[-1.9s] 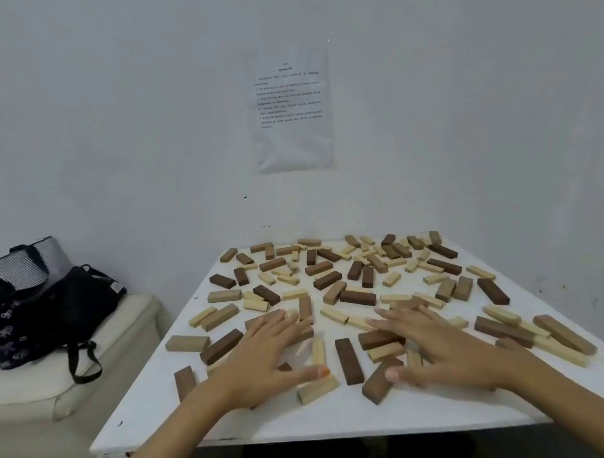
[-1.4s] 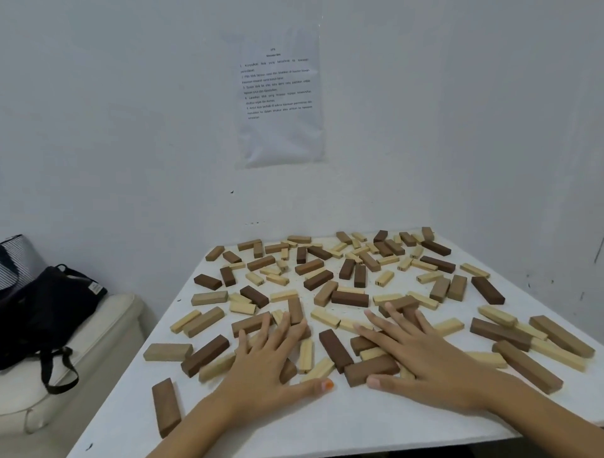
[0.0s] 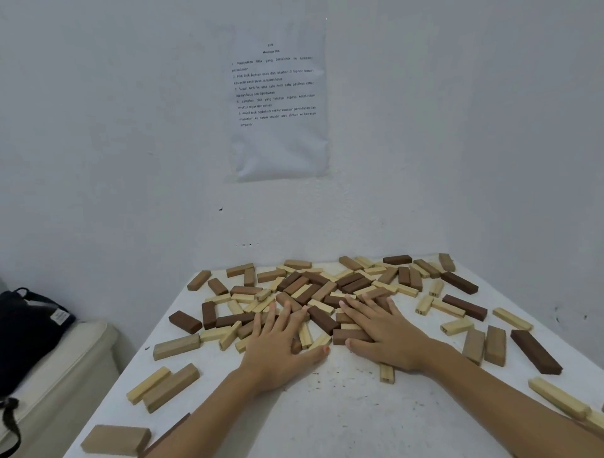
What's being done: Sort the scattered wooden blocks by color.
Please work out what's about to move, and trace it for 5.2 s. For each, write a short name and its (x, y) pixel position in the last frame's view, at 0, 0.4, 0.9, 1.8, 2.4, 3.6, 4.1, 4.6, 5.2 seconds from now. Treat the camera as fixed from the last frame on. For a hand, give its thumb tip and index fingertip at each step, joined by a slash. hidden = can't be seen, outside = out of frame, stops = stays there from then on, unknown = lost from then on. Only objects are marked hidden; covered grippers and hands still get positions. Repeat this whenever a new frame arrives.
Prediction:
heap of mixed wooden blocks: (323, 302) (320, 295) (309, 311) (287, 319) (288, 306) (302, 297) (319, 305) (357, 306) (346, 297)
left hand: (328, 348)/(309, 301) (326, 339)/(305, 299) (210, 380)/(217, 338) (168, 396)/(185, 353) (216, 343)/(210, 316) (280, 298)/(290, 293) (494, 388)/(476, 341) outside/(580, 390) (532, 398)/(502, 339)
right hand: (345, 338)/(338, 298) (345, 330)/(340, 296) (235, 416)/(241, 353) (216, 403)/(223, 392) (255, 344)/(257, 319) (308, 315)/(302, 293) (535, 375)/(517, 346) (589, 393)/(585, 352) (497, 330)/(486, 301)

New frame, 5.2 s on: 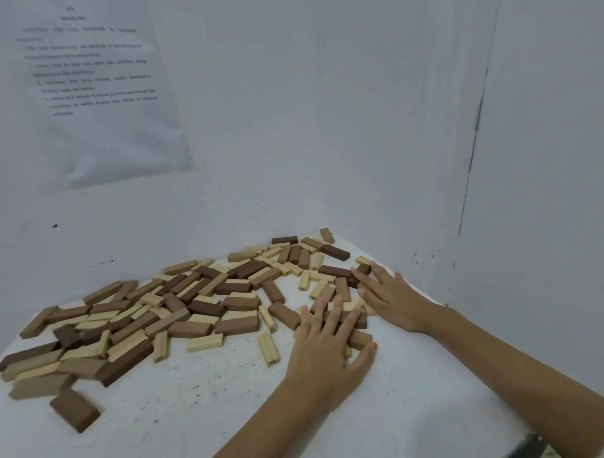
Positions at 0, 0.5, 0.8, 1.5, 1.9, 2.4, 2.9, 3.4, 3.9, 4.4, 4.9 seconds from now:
heap of mixed wooden blocks: (226, 295) (217, 297) (216, 298) (206, 294) stops
handful of brown and pale blocks: hidden hidden (321, 312) (320, 313) (319, 314) (316, 316) (316, 305) (226, 287) (194, 300) (189, 307) (189, 307)
handful of pale and tan blocks: hidden hidden hidden (346, 292) (351, 289) (347, 290) (344, 286) (271, 273) (233, 274) (228, 279) (228, 279)
handful of dark and pale blocks: hidden hidden hidden hidden hidden hidden hidden hidden (231, 328) (227, 334) (212, 352)
handful of two pale blocks and a brown block: hidden hidden hidden hidden hidden hidden hidden (271, 321) (271, 321) (268, 333) (270, 335)
left hand: (379, 341)/(360, 296) (339, 315)/(315, 281) (337, 318)/(310, 278) (339, 326)/(327, 284) (337, 327)/(324, 289) (338, 330)/(326, 299) (338, 322)/(326, 288) (248, 296)/(234, 269) (211, 293)/(214, 278) (228, 345)/(231, 316) (225, 375)/(217, 318)
right hand: (362, 288)/(353, 265) (334, 279)/(329, 261) (335, 272)/(327, 260) (348, 310)/(326, 276) (352, 306)/(335, 272) (349, 304)/(336, 280) (345, 305)/(330, 279) (271, 287)/(260, 264) (238, 279)/(232, 264) (247, 344)/(242, 310) (251, 355)/(243, 314)

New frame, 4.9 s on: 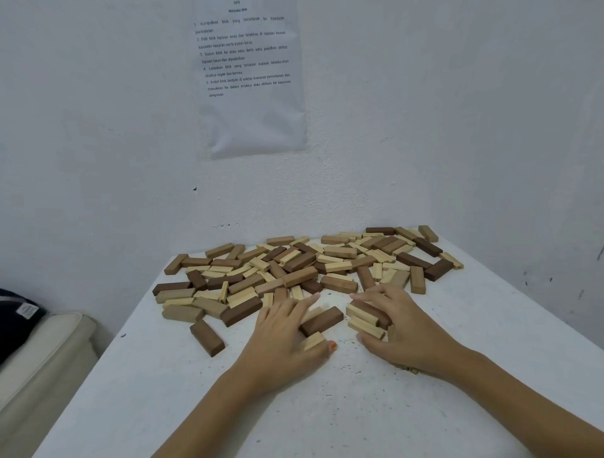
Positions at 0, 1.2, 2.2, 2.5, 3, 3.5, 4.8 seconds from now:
handful of dark and pale blocks: (319, 321) (309, 304) hidden hidden hidden hidden hidden
handful of two pale blocks and a brown block: (368, 319) (361, 301) hidden hidden hidden hidden hidden
handful of dark and tan blocks: (176, 298) (176, 298) (174, 295) (171, 299) (165, 308) (154, 306) (235, 244)
handful of dark, pale and tan blocks: hidden (241, 302) (241, 302) (240, 299) (238, 305) (236, 306) (293, 240)
left hand: (334, 344)/(324, 291) (323, 308)/(319, 289) (179, 285)/(192, 269) (181, 300)/(185, 271) (189, 324)/(185, 279) (180, 322)/(174, 274) (258, 255)/(245, 229)
right hand: (353, 333)/(347, 293) (347, 318)/(346, 290) (258, 291)/(247, 280) (241, 314)/(227, 285) (237, 323)/(223, 277) (234, 326)/(223, 282) (292, 259)/(285, 228)

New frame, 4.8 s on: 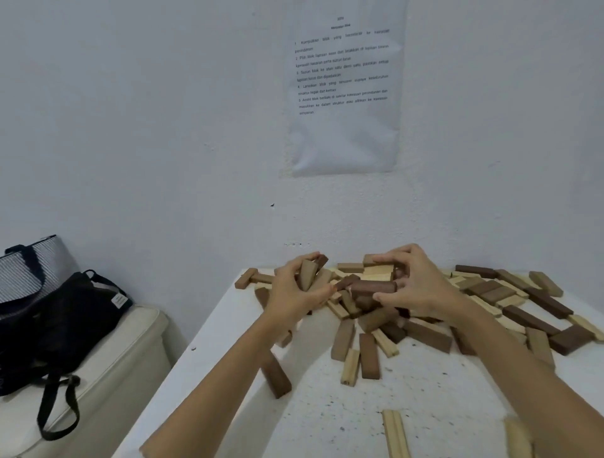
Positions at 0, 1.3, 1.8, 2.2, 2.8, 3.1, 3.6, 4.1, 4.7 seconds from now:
handful of dark and tan blocks: (313, 272) (396, 303) hidden hidden hidden hidden hidden hidden hidden
handful of brown, pale and tan blocks: (355, 355) (366, 372) (359, 402) (352, 419) (349, 410) (350, 409) (320, 369) (369, 280) (348, 283)
handful of pale wooden blocks: hidden hidden outside (476, 451) (467, 435) (437, 448) (387, 425) (422, 274) (405, 274)
left hand: (335, 287)/(323, 255) (375, 388)/(382, 347) (381, 423)/(384, 390) (381, 436)/(352, 371) (364, 423)/(343, 379) (370, 437)/(335, 358) (339, 386)/(308, 324) (385, 289)/(365, 261) (349, 277)/(353, 272)
right hand: (372, 297)/(368, 260) (452, 409)/(429, 383) (453, 455)/(423, 413) (455, 450)/(446, 393) (480, 433)/(454, 402) (420, 448)/(416, 396) (370, 425)/(383, 377) (417, 272)/(427, 263) (407, 257)/(396, 253)

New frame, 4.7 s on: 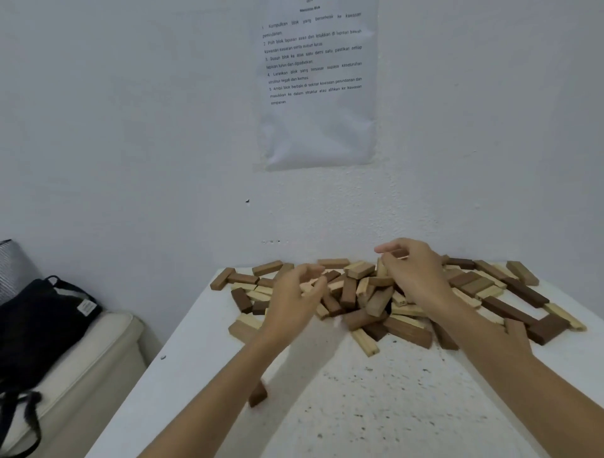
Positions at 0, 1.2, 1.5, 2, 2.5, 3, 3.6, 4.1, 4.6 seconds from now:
handful of tan and brown blocks: (245, 330) (241, 345) (241, 345) (278, 311) (378, 270) (375, 273) stops
pair of dark and pale blocks: hidden (271, 312) (275, 312) (317, 266) (403, 262) hidden hidden hidden hidden
pair of brown wooden blocks: hidden hidden hidden hidden (241, 301) (241, 301) (219, 287) (219, 279) (225, 267)
handful of pale and brown blocks: hidden hidden hidden hidden hidden (267, 289) (264, 289) (266, 290) (255, 279)
left hand: (326, 275)/(330, 269) (252, 365)/(252, 320) (252, 365)/(248, 323) (294, 330)/(281, 291) (396, 272)/(366, 240) (257, 279)/(248, 265) (245, 295)/(231, 275) (220, 285)/(213, 270) (234, 270)/(218, 259)
right hand: (385, 252)/(374, 248) (267, 320)/(264, 299) (273, 322)/(270, 298) (310, 271)/(313, 263) (405, 251)/(406, 246) (306, 264)/(298, 255) (254, 298)/(257, 271) (257, 304)/(263, 271) (246, 290)/(249, 265)

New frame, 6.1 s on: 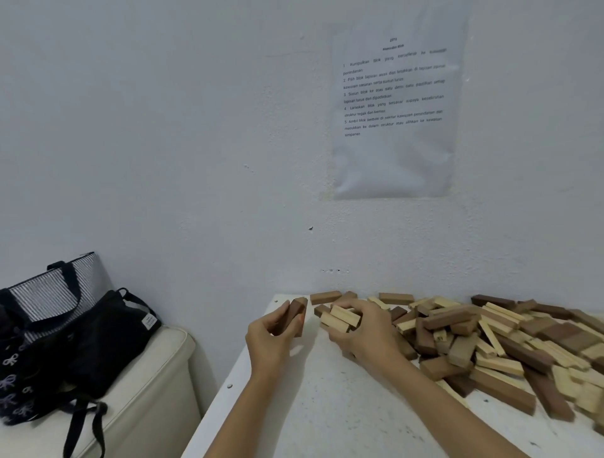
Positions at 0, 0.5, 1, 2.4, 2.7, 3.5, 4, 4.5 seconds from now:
pair of brown wooden blocks: (293, 314) (408, 300) (424, 301) hidden hidden hidden hidden hidden
handful of pale and brown blocks: (341, 316) (457, 285) (473, 305) hidden hidden hidden hidden hidden
handful of medium-brown blocks: (333, 298) (333, 298) (333, 298) (336, 308) (324, 311) (453, 294) (460, 308) (460, 308)
pair of brown and pale blocks: hidden hidden hidden (369, 302) (360, 303) (487, 280) (516, 315) hidden
left hand: (301, 317)/(293, 300) (420, 301)/(406, 279) (430, 280)/(425, 274) (349, 314)/(329, 285) (336, 316)/(316, 287) (478, 305)/(443, 273) (459, 287)/(441, 266) outside
right hand: (328, 332)/(330, 311) (441, 293)/(448, 274) (464, 290)/(482, 280) (363, 298)/(367, 296) (357, 312)/(354, 293) (477, 274)/(480, 278) (511, 262)/(492, 268) outside

